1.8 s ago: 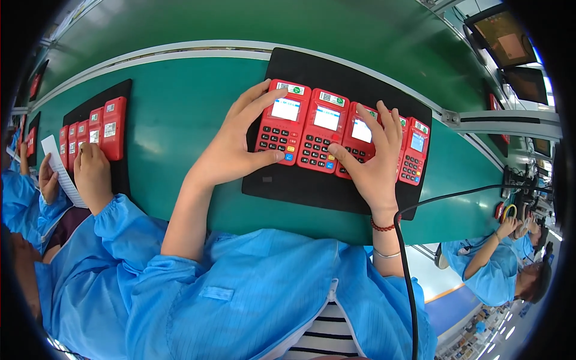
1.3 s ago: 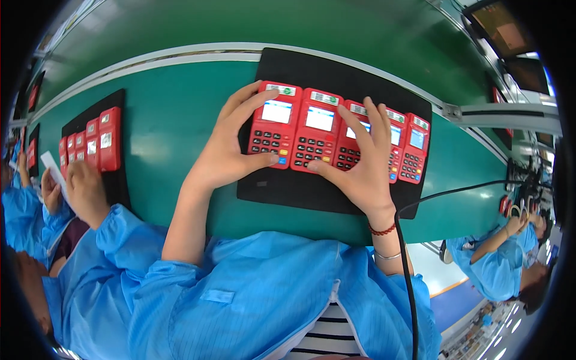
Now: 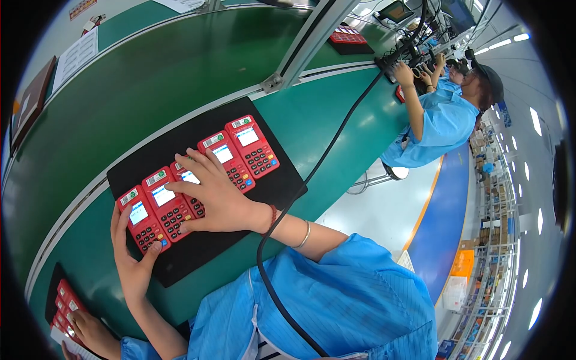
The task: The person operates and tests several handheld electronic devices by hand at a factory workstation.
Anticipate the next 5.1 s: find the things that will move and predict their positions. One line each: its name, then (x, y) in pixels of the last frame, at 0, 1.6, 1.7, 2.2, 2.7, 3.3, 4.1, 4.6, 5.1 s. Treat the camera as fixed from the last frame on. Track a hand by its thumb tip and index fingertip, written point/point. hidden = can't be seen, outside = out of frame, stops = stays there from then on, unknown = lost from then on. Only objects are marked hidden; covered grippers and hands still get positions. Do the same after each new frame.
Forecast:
left hand: (159, 244)/(128, 207) (145, 229)/(122, 204) (144, 229)/(122, 205) (132, 227)/(113, 206) (198, 219)/(168, 177) (218, 212)/(191, 165) (207, 198)/(191, 163) (213, 206)/(191, 164) (220, 212)/(196, 177)

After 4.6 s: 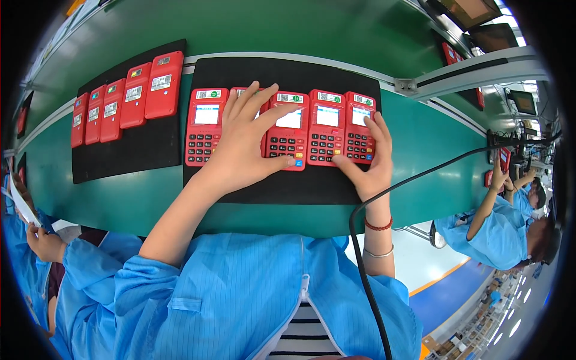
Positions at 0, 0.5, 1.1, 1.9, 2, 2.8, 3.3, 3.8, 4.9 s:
black tray of red terminals: (284, 130) (284, 130) (284, 130) (284, 130) (284, 130) (297, 117) (308, 88) (329, 10) (348, 8)
left hand: (286, 158)/(293, 105) (290, 168)/(290, 120) (191, 176)/(184, 157) (231, 185)/(232, 160) (228, 184)/(230, 160) (230, 184)/(231, 159) (229, 147)/(231, 124) (253, 32)/(256, 22) (179, 126)/(183, 115)
right hand: (338, 155)/(366, 119) (359, 153)/(375, 123) (359, 156)/(371, 130) (367, 140)/(381, 126) (362, 139)/(377, 121) (363, 140)/(377, 121) (353, 151)/(356, 137) (351, 50)/(351, 43) (188, 121)/(178, 133)

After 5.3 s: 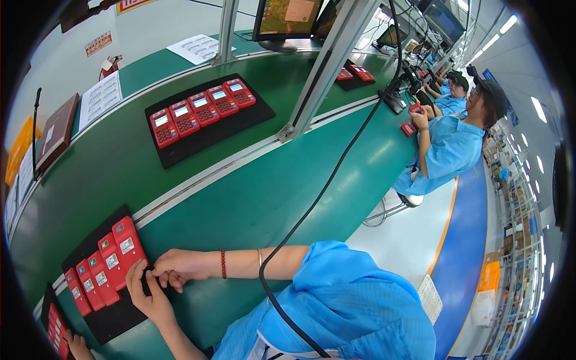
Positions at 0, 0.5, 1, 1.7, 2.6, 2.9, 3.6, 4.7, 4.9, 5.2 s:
black tray of red terminals: (108, 275) (108, 274) (109, 273) (108, 274) (179, 256) (244, 236) (247, 232) stops
red payment terminal: (77, 292) (77, 292) (77, 292) (77, 292) (120, 281) (193, 252) (199, 268) (185, 256) stops
red payment terminal: (90, 284) (90, 284) (90, 284) (90, 284) (90, 284) (90, 284) (216, 233) (217, 245) stops
red payment terminal: (103, 278) (103, 278) (103, 278) (103, 278) (103, 278) (103, 278) (103, 278) (103, 278) (236, 213) (236, 213)
left hand: (146, 274)/(142, 263) (145, 273)/(140, 264) (144, 273)/(140, 265) (146, 271)/(144, 266) (131, 280)/(116, 270) (223, 273)/(208, 251) (196, 293)/(175, 273) (189, 252)/(173, 236) (188, 252)/(174, 237) unknown
right hand: (151, 272)/(158, 278) (154, 275)/(154, 278) (150, 280)/(152, 281) (152, 282)/(148, 277) (238, 244)/(234, 236) (321, 202)/(321, 196) (223, 271)/(212, 244) (243, 248)/(226, 234) (241, 246)/(231, 221) (245, 243)/(232, 221)

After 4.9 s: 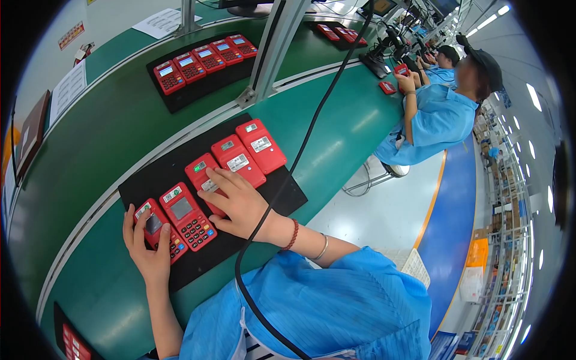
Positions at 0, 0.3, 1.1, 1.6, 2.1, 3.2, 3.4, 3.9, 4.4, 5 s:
red payment terminal: (211, 183) (208, 182) (212, 203) stops
red payment terminal: (238, 163) (238, 163) (232, 164) (235, 180) stops
red payment terminal: (261, 146) (261, 146) (261, 146) (256, 144) (259, 146) (260, 166) (255, 167) (260, 167) stops
right hand: (215, 217)/(203, 190) (219, 213)/(202, 190) (241, 191)/(230, 169) (261, 171)/(258, 153) (265, 169)/(266, 146) (271, 168)/(274, 152) (269, 168)/(272, 153) stops

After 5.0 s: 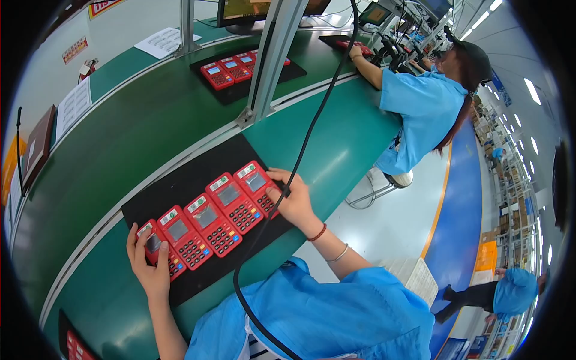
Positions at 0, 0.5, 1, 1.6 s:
red payment terminal: (259, 188) (258, 182) (250, 176) (250, 176)
left hand: (162, 245)/(149, 231) (163, 260)/(141, 249) (208, 258)/(167, 238) (187, 268)/(168, 255)
right hand: (269, 191)/(269, 174) (265, 184)/(266, 168) (238, 234)/(243, 177) (271, 199)/(264, 186)

